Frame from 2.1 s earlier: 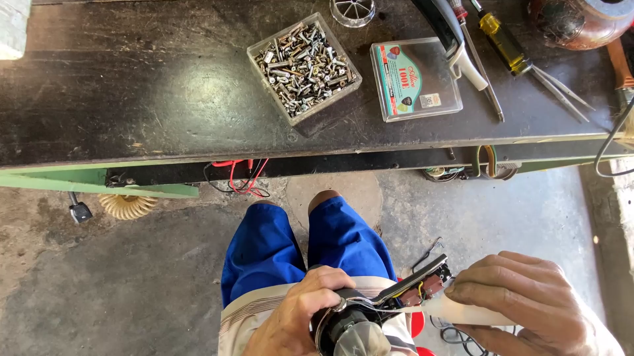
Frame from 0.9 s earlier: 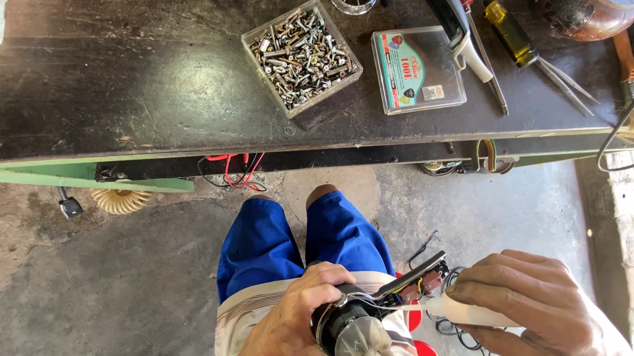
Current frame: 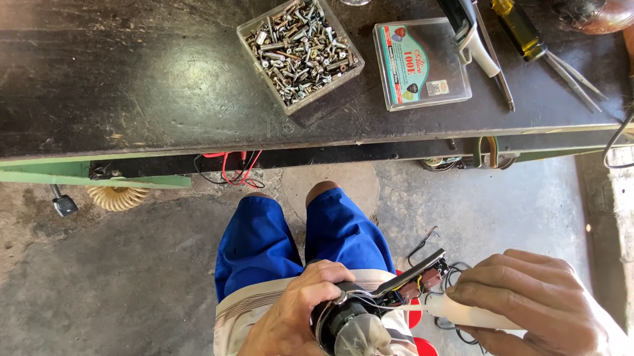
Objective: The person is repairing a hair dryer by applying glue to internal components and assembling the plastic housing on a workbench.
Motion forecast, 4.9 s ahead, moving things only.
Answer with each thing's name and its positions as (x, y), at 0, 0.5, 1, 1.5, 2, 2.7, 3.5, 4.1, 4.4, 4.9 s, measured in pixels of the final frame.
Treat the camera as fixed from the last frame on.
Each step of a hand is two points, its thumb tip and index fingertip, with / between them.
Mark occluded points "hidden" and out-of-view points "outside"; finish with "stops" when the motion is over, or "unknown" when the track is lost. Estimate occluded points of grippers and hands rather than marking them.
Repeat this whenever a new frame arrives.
hair dryer body with motor and fan: (351, 316) (349, 316) (351, 315) (347, 314) (345, 315) (343, 313) (344, 313) (344, 311) (337, 311) (336, 317)
white glue bottle with long nozzle: (468, 312) (465, 311) (467, 314) (463, 315) (463, 313) (460, 311) (458, 309) (476, 315) (518, 304) (499, 282)
left hand: (355, 328)/(337, 294) (355, 334)/(335, 293) (354, 347)/(339, 292) (350, 355)/(339, 290) (353, 349)/(334, 292) (352, 352)/(331, 293) (355, 341)/(333, 294) (344, 330)/(333, 300) (337, 313)/(345, 297) (342, 332)/(343, 334)
right hand: (460, 329)/(456, 291) (455, 326)/(454, 289) (456, 328)/(448, 291) (454, 330)/(447, 294) (453, 329)/(449, 291) (449, 327)/(447, 289) (448, 323)/(447, 287) (467, 331)/(462, 293) (511, 325)/(516, 279) (489, 300)/(515, 269)

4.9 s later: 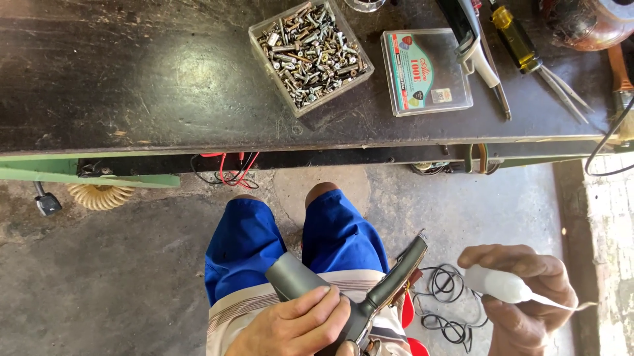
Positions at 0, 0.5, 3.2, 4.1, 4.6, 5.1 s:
hair dryer body with motor and fan: (342, 319) (342, 321) (404, 261) (396, 265) (456, 264) (444, 262)
white glue bottle with long nozzle: (498, 285) (504, 264) hidden hidden hidden (461, 269)
left hand: (348, 334)/(350, 336) (326, 333)/(321, 328) (430, 291)/(376, 262) (421, 314)/(378, 277) (505, 290)/(457, 271) (480, 293)/(435, 260)
right hand: (489, 302)/(513, 272) (497, 280)/(527, 251) unknown

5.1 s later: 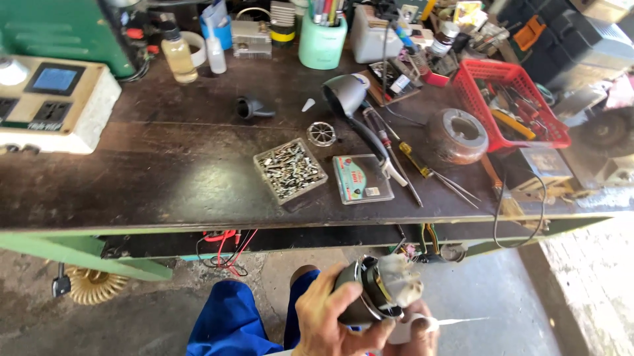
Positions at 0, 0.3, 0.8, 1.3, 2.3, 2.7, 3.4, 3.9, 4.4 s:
hair dryer body with motor and fan: (367, 292) (350, 284) (368, 281) (377, 286) (372, 292) (374, 293) (369, 296) stops
white glue bottle with long nozzle: (411, 328) (454, 327) (506, 351) outside outside outside outside outside outside
left hand: (393, 314)/(360, 289) (370, 306)/(341, 274) (386, 307)/(365, 272) (391, 308)/(369, 273) (388, 315)/(364, 279) (389, 317)/(364, 281) (385, 317)/(361, 282) (384, 317)/(358, 282) (383, 318)/(355, 281)
right hand: (422, 324)/(405, 307) (450, 329)/(454, 311) outside outside/(482, 342) outside/(475, 340) outside/(477, 341) outside/(482, 351) outside outside

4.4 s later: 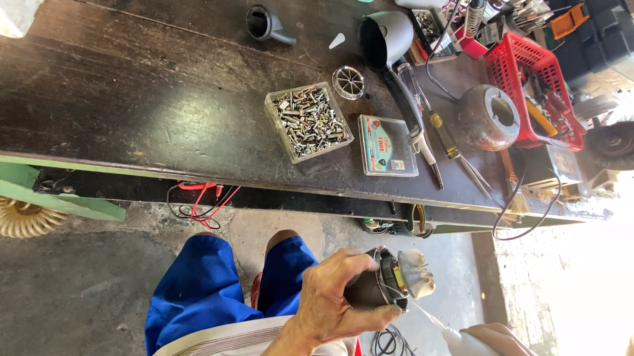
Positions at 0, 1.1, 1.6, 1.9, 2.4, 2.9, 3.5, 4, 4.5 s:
hair dryer body with motor and fan: (380, 280) (325, 311) (303, 309) (278, 298) (105, 300) (57, 283) (233, 330) (362, 338) (279, 312)
white glue bottle with long nozzle: (468, 345) hidden hidden hidden (217, 63) (196, 43) stops
left hand: (397, 308)/(372, 264) (312, 324)/(312, 297) (275, 321)/(281, 304) (269, 268)/(267, 260) (110, 310)/(105, 278) (58, 300)/(60, 258) outside/(159, 318) outside/(215, 339) (188, 301)/(162, 279)

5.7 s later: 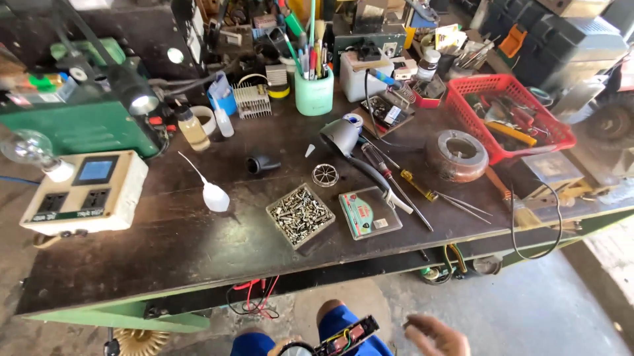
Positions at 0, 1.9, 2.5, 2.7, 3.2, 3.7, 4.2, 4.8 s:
hair dryer body with motor and fan: (302, 349) (313, 343) (361, 318) (361, 318) (361, 318) (307, 353) (307, 339) (303, 333)
gray hair dryer rear housing with handle: (343, 139) (381, 128) (323, 313) (314, 333) (274, 344) outside (254, 339) outside
left hand: (300, 338)/(304, 331) outside/(305, 323) (268, 303)/(286, 286) (319, 344)/(316, 293) outside/(276, 308) outside/(249, 333) (264, 353)/(260, 313) outside/(231, 331)
right hand: (407, 331)/(402, 322) (379, 146)/(387, 154) (378, 319)/(371, 306) (374, 327)/(364, 314) (405, 330)/(417, 315) outside/(334, 352) outside/(320, 340) outside/(318, 331)

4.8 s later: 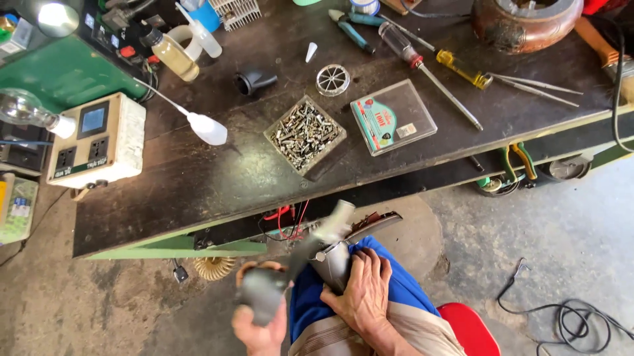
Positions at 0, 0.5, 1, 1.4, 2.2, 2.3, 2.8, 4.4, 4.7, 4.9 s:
hair dryer body with motor and fan: (334, 263) (322, 283) (314, 298) (318, 304) (332, 321) (335, 323) (339, 326) (352, 319) (363, 311) (363, 312)
gray hair dryer rear housing with handle: (265, 291) (255, 281) (269, 290) (272, 300) (285, 326) (288, 325) (302, 321) outside outside outside
left hand: (246, 306)/(255, 267) (231, 292)/(242, 261) (240, 303)/(250, 268) (256, 328)/(245, 281) outside/(250, 301) outside/(255, 299) outside/(272, 291) (323, 346)/(332, 313) (332, 334)/(341, 316) (340, 342)/(348, 320)
right hand: (326, 287)/(353, 258) (329, 305)/(341, 268) (318, 323)/(326, 279) (313, 330)/(322, 285) (308, 355)/(312, 291) (308, 355)/(313, 295) outside/(309, 284) (355, 308)/(352, 302) (371, 308)/(365, 285) (371, 311)/(368, 286)

